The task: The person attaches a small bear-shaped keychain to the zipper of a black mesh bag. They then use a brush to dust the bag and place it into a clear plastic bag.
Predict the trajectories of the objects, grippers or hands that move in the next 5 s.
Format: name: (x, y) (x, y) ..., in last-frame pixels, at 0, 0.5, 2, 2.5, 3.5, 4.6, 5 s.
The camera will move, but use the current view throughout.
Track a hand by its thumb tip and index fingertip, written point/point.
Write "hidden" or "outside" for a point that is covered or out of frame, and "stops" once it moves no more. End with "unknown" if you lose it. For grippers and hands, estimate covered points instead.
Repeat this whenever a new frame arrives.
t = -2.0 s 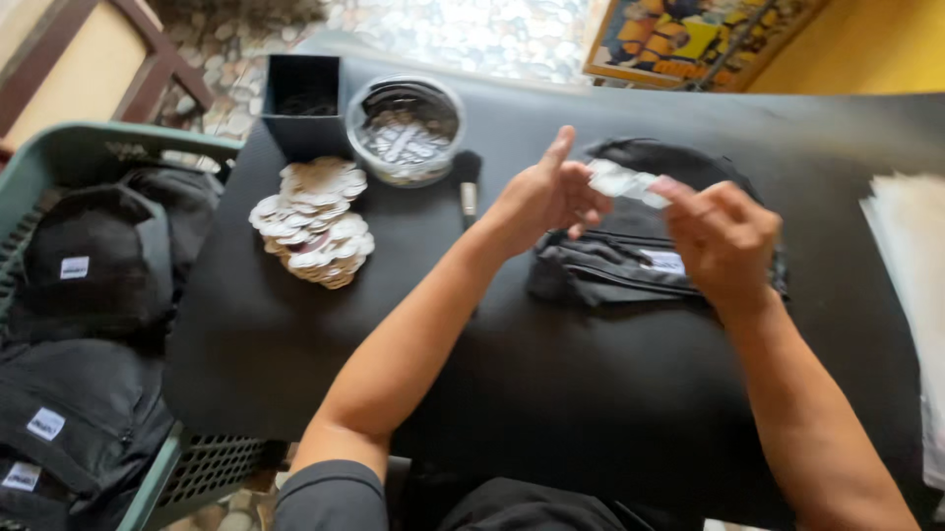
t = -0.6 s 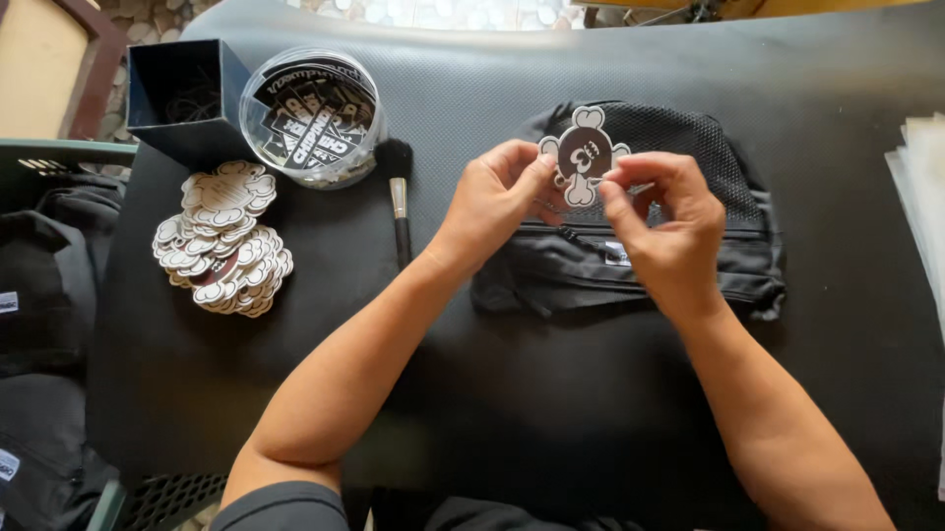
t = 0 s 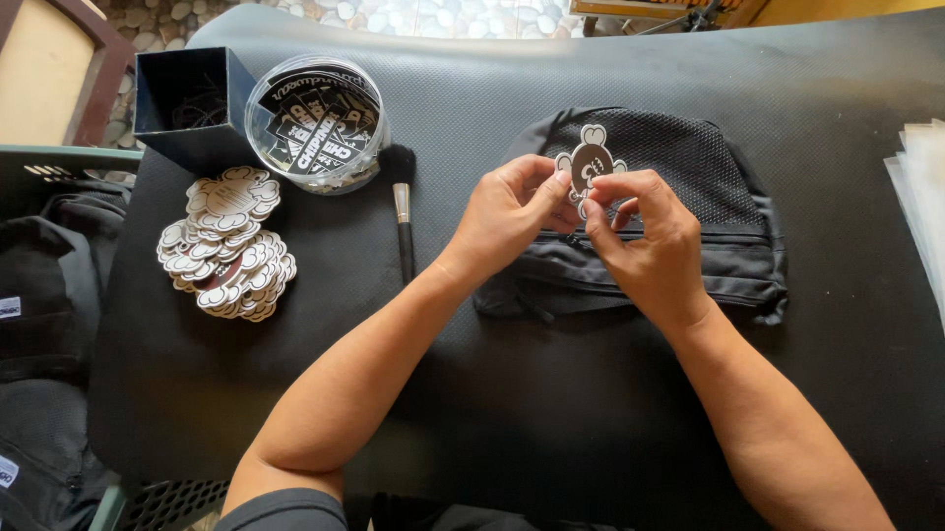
bear-shaped keychain tag with string: (591, 167) (587, 171) (583, 179) (585, 180) (590, 190) stops
left hand: (565, 173)/(573, 176) (571, 182)/(576, 176) (578, 198)/(582, 195) (581, 201)/(580, 201) (575, 194)/(573, 193) (566, 205)/(582, 204) (567, 202)/(580, 196)
right hand: (590, 201)/(596, 185) (588, 201)/(592, 188) (585, 207)/(584, 185) (584, 208)/(582, 188) (614, 180)/(621, 164) (666, 150)/(682, 141) (670, 150)/(690, 143)

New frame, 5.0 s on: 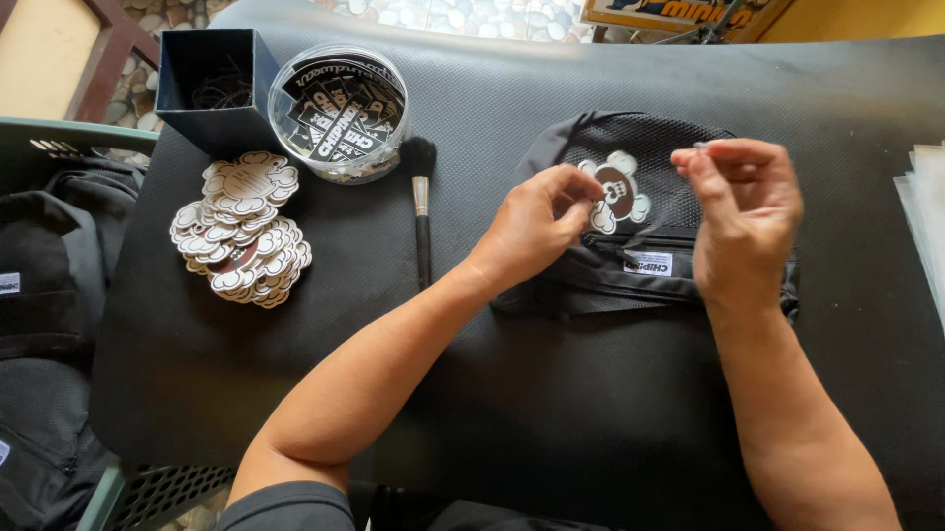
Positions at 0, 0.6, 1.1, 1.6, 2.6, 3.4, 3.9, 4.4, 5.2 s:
bear-shaped keychain tag with string: (611, 192) (619, 174) (618, 174) (617, 181) (616, 188) (615, 187) (617, 184) (619, 185) (618, 193)
left hand: (588, 205)/(601, 198) (598, 193)/(600, 174) (598, 194)/(599, 177) (598, 194)/(600, 180) (598, 197)/(601, 185) (596, 196)/(604, 187) (599, 195)/(606, 185) (601, 199)/(608, 188) (608, 206)/(609, 198)
right hand: (697, 157)/(717, 151) (614, 202)/(619, 186) (632, 188)/(631, 185) (630, 193)/(631, 192) (622, 197)/(624, 197) (614, 201)/(622, 195) (611, 202)/(614, 198) (618, 202)/(640, 202) (622, 208)/(624, 225)

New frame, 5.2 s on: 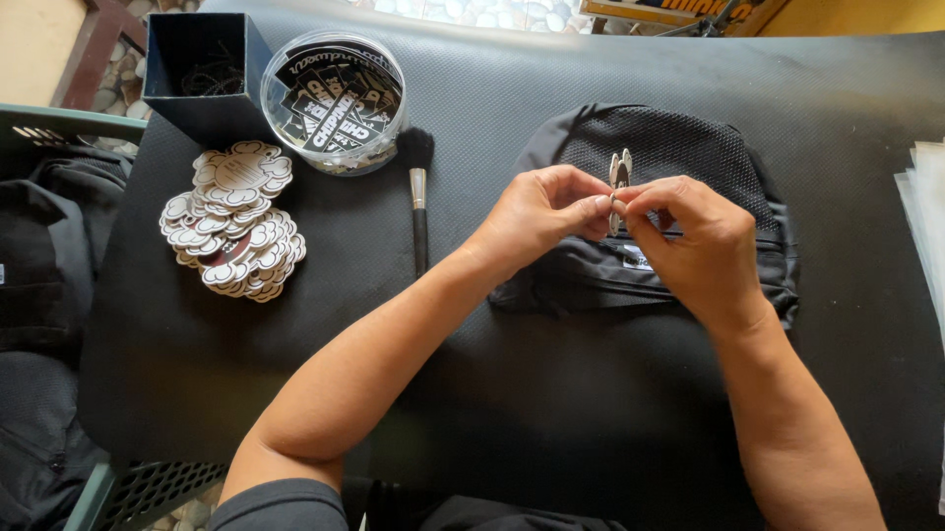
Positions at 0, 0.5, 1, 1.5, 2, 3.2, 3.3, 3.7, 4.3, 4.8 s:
bear-shaped keychain tag with string: (620, 186) (619, 190) (612, 195) (586, 231) (581, 237) (575, 243) (572, 243) (566, 245) stops
left hand: (610, 199)/(610, 192) (606, 193)/(610, 193) (601, 198)/(602, 205) (564, 235)/(536, 233) (559, 254)/(533, 250) (545, 285)/(544, 273) (537, 277)/(535, 259) (506, 275)/(516, 264) (513, 286)/(518, 271) (516, 276)/(513, 268)
right hand: (624, 202)/(626, 219) (624, 199)/(629, 216) (612, 203)/(620, 212) (579, 239)/(581, 227) (557, 261)/(571, 254) (555, 261)/(559, 244) (554, 262)/(558, 246) (551, 264)/(554, 252) (545, 268)/(545, 261) (543, 272)/(544, 268)

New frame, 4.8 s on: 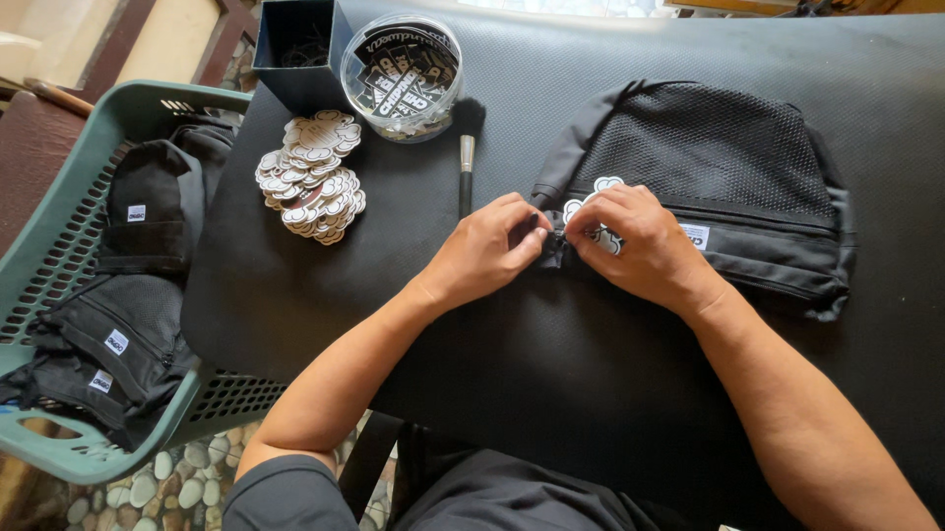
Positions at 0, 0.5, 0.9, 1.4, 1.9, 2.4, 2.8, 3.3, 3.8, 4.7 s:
left hand: (544, 237)/(543, 230) (549, 230)/(544, 228) (552, 228)/(549, 227) (552, 229)/(548, 225) (543, 236)/(549, 230) (551, 241)/(552, 234) (549, 232)/(546, 232) (571, 220)/(561, 216) (595, 193)/(595, 169) (604, 204)/(605, 183)
right hand: (571, 237)/(572, 231) (566, 236)/(567, 232) (567, 233)/(565, 230) (567, 235)/(564, 232) (570, 238)/(567, 232) (568, 237)/(567, 235) (646, 212)/(635, 193) (613, 215)/(608, 209) (612, 208)/(612, 198) (611, 200)/(612, 184)

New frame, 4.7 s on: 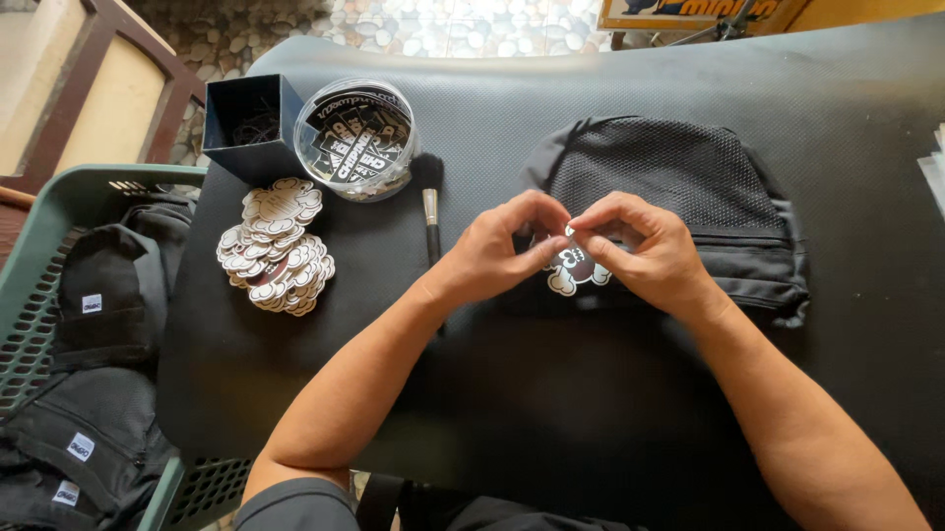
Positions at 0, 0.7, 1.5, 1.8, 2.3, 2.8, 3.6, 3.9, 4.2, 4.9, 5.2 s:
left hand: (571, 245)/(569, 225) (575, 251)/(575, 231) (577, 243)/(570, 244) (571, 244)/(569, 244) (556, 246)/(557, 243) (557, 236)/(559, 228) (552, 247)/(554, 233) (556, 244)/(543, 248) stops
right hand: (577, 238)/(576, 223) (580, 232)/(583, 219) (591, 224)/(587, 209) (592, 228)/(586, 212) (584, 229)/(583, 209) (569, 252)/(568, 211) (550, 256)/(549, 232) (548, 255)/(552, 241) (552, 251)/(558, 241) (562, 249)/(563, 227) (560, 256)/(563, 233)

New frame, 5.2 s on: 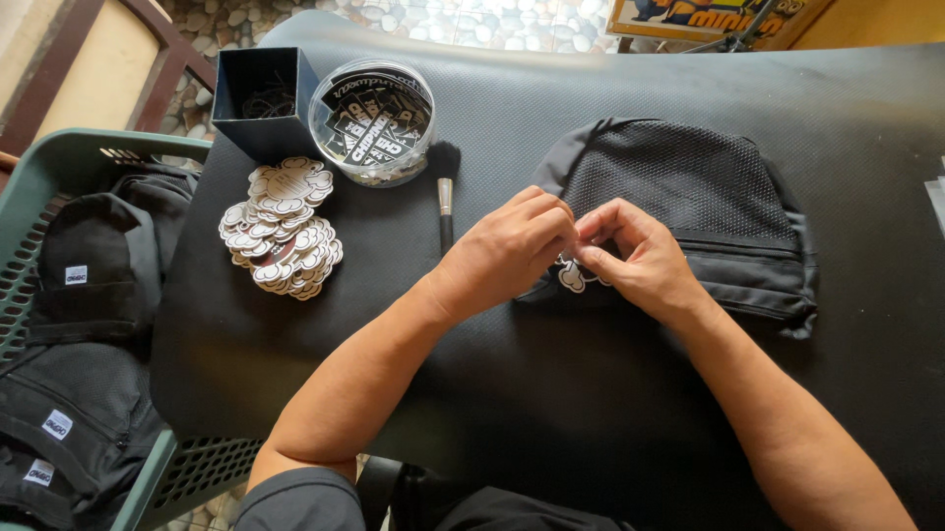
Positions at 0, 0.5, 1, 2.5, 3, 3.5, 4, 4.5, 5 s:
left hand: (578, 238)/(561, 244) (572, 244)/(559, 242) (565, 251)/(554, 243) (565, 262)/(550, 258) (557, 270)/(550, 267) (554, 268)/(555, 263) (546, 259)/(553, 261) (543, 256)/(549, 258) (548, 256)/(550, 250)
right hand: (574, 256)/(578, 233) (583, 239)/(573, 226) (588, 237)/(578, 231) (584, 246)/(578, 247) (583, 251)/(577, 252) (572, 259)/(569, 248) (552, 283)/(551, 276) (556, 261)/(557, 259) (555, 260)/(559, 257)

